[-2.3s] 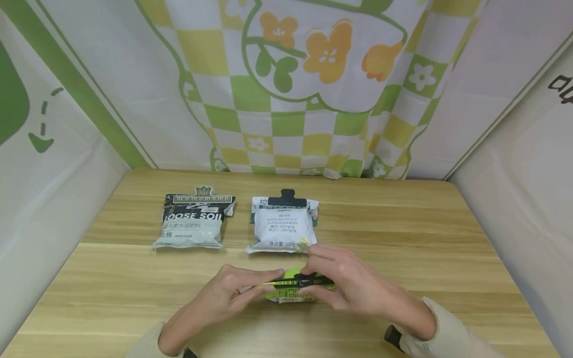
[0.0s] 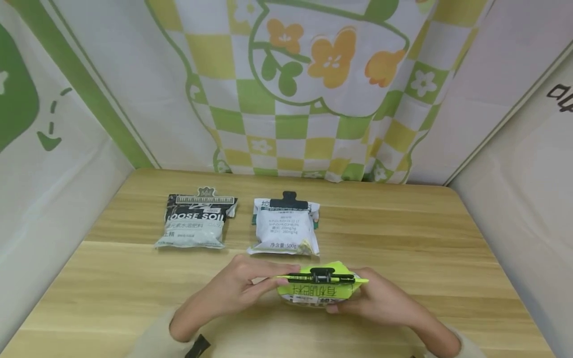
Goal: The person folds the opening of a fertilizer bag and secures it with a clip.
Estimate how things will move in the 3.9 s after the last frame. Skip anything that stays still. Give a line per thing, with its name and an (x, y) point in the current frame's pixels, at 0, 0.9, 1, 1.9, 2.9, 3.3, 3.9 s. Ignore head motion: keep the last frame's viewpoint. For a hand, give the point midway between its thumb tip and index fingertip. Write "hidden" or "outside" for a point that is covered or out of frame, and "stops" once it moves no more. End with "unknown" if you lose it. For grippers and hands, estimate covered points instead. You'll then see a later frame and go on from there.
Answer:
lime green fertilizer bag: (318, 289) (339, 283) (343, 280) (371, 257) (376, 239) stops
black bag clip: (321, 275) (344, 253) (348, 251) (378, 217) (376, 205) (371, 207) (370, 209)
left hand: (285, 275) (303, 253) (305, 250) (337, 222) (346, 207) (341, 206) (341, 209)
right hand: (314, 294) (336, 284) (339, 283) (372, 263) (378, 239) stops

